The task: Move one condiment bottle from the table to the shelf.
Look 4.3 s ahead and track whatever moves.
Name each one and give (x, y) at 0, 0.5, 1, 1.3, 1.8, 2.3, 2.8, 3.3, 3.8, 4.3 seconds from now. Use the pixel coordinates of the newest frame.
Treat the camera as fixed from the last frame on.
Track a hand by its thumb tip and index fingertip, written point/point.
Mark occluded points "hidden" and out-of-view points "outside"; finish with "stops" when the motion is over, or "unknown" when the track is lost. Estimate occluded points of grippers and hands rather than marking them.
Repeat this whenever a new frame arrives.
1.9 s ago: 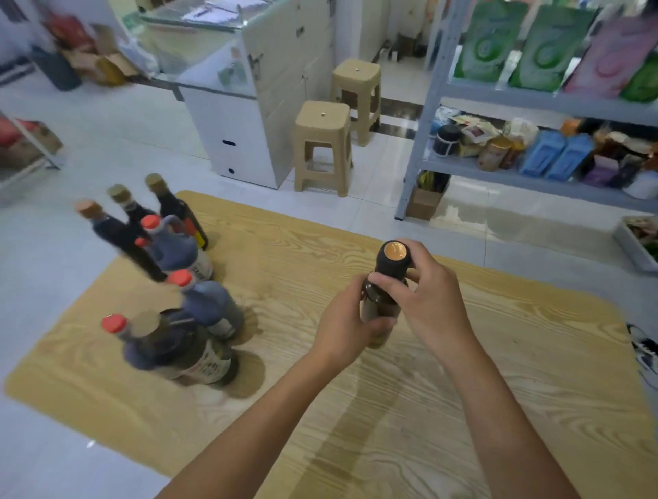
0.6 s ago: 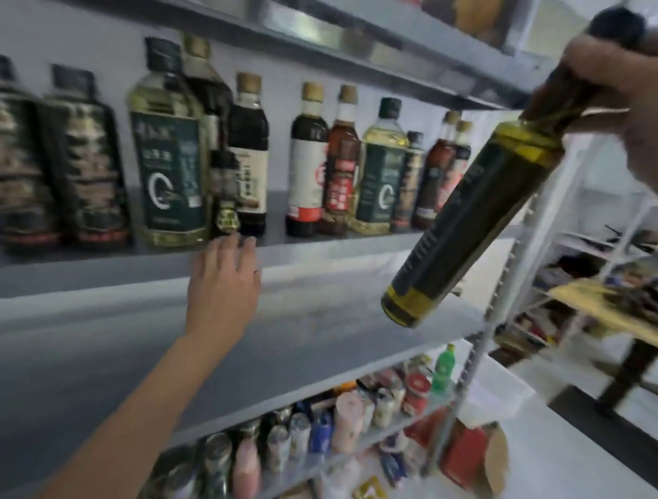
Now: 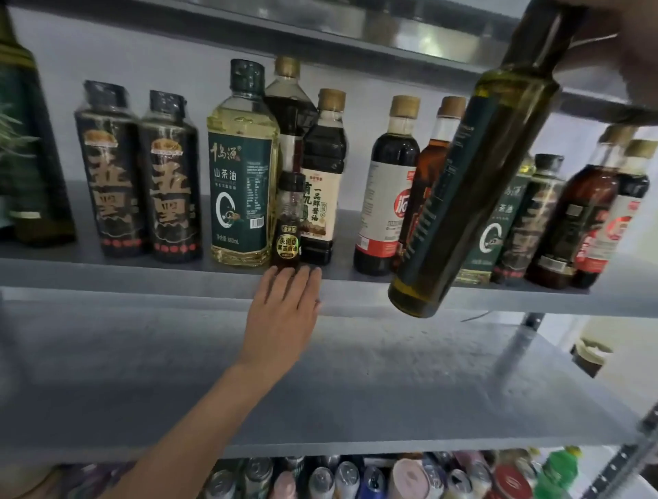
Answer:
tall green olive oil bottle: hidden hidden (367, 159) (362, 159) (371, 169) (366, 163) (350, 161) (337, 156) (338, 156) (332, 194)

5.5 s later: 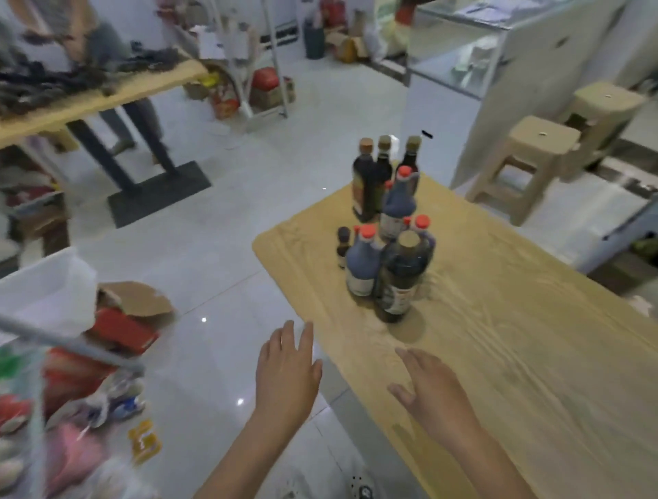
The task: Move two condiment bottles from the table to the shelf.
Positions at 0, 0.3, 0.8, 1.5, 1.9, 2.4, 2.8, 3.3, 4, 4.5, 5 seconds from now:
red-capped vinegar jug: (362, 266) (362, 266) (358, 257) (362, 272) (366, 276) (366, 315) (368, 360) (375, 375) (164, 312) outside outside
large dark vinegar bottle with gold cap: (398, 280) (398, 280) (396, 273) (406, 277) (412, 282) (417, 321) (421, 343) (444, 383) (224, 298) outside outside
left hand: (321, 361)/(307, 321) (335, 309)/(325, 276) (358, 273)/(352, 245) (366, 297)/(356, 256) (372, 302)/(361, 265) (377, 338)/(365, 299) (381, 356)/(369, 339) (388, 364)/(373, 345) (184, 300)/(183, 271) outside outside
right hand: (388, 375)/(395, 337) (400, 361)/(413, 329) (377, 299)/(413, 271) (380, 297)/(425, 279) (386, 305)/(416, 287) (395, 355)/(415, 322) (395, 373)/(416, 344) (422, 384)/(436, 360) (222, 291)/(237, 268) outside outside

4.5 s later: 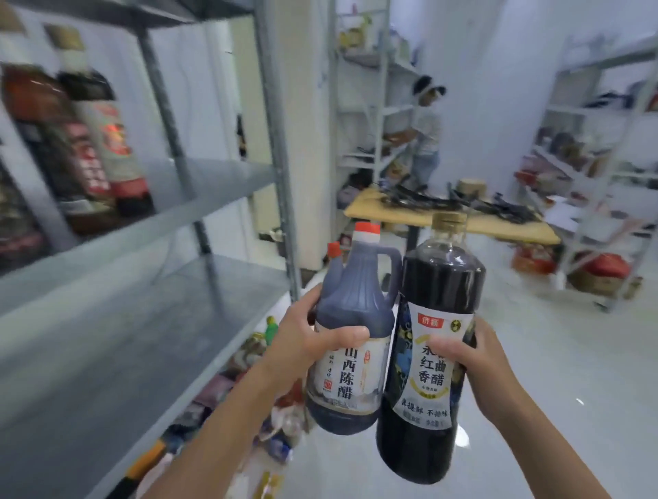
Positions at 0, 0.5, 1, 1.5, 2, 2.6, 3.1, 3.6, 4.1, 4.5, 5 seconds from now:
red-capped vinegar jug: (353, 334) (297, 191) (203, 122) (174, 137) (168, 137) (171, 131) (163, 117) stops
large dark vinegar bottle with gold cap: (432, 350) (368, 151) (272, 93) (236, 102) (247, 99) (248, 103) (275, 74) stops
left hand: (364, 338)/(354, 292) (321, 187)/(294, 163) (247, 118)/(203, 94) (206, 131)/(166, 109) (206, 174)/(174, 153) (201, 181)/(179, 187) (303, 250)/(290, 243) (421, 346)/(423, 325) outside outside outside
right hand: (429, 349)/(418, 315) (348, 186)/(335, 167) (247, 115)/(246, 98) (220, 111)/(208, 104) (226, 157)/(214, 135) (226, 162)/(222, 157) (310, 242)/(311, 233) (452, 356)/(466, 370) outside outside unknown

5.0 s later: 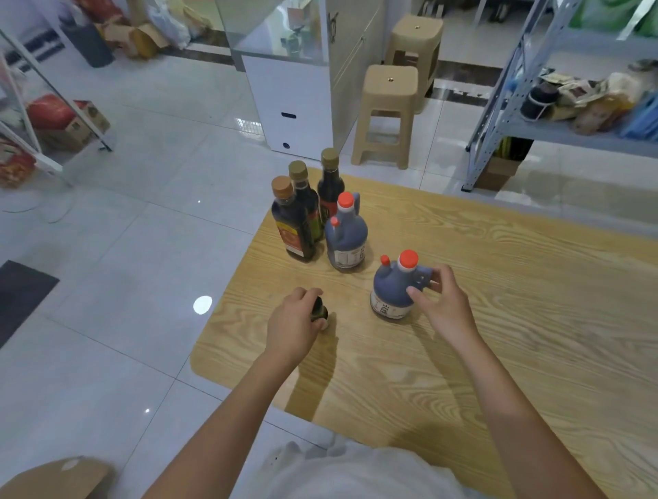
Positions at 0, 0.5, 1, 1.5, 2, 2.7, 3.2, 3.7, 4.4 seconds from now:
small black-capped bottle: (319, 311) (312, 321) (146, 371) outside hidden hidden hidden hidden hidden
red-capped vinegar jug: (397, 287) (375, 297) (182, 344) outside hidden hidden hidden hidden hidden
left hand: (322, 316)/(320, 287) (303, 318)/(300, 303) (113, 383)/(103, 361) outside unknown
right hand: (408, 287)/(419, 274) (384, 278)/(375, 276) (150, 310)/(165, 330) outside unknown

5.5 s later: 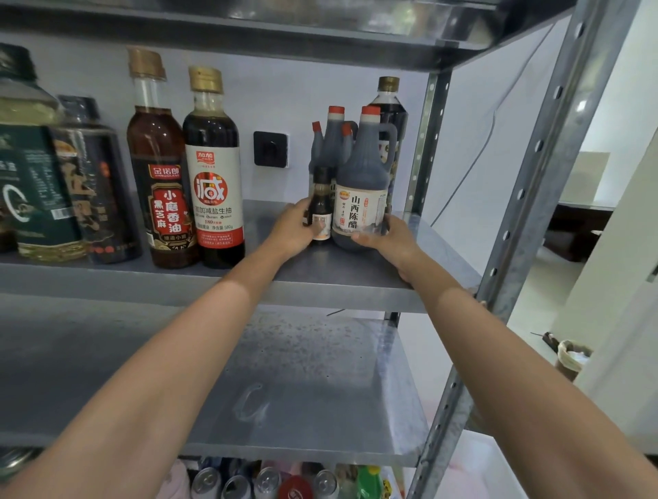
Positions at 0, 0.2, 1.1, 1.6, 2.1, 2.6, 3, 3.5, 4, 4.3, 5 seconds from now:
left hand: (322, 224)/(317, 203) (315, 241)/(302, 233) outside outside unknown
right hand: (354, 238)/(372, 216) (352, 243)/(365, 231) outside unknown

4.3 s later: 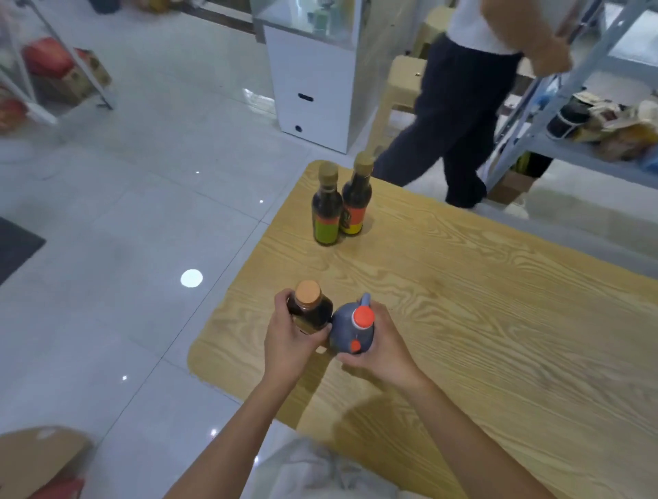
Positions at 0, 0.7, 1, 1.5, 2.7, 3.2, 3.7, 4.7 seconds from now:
square dark bottle with orange cap: (309, 311) outside outside hidden hidden hidden hidden hidden
red-capped vinegar jug: (353, 328) (221, 465) outside hidden hidden hidden hidden hidden
left hand: (333, 328)/(301, 294) outside outside unknown
right hand: (336, 356)/(355, 302) outside/(205, 455) outside unknown

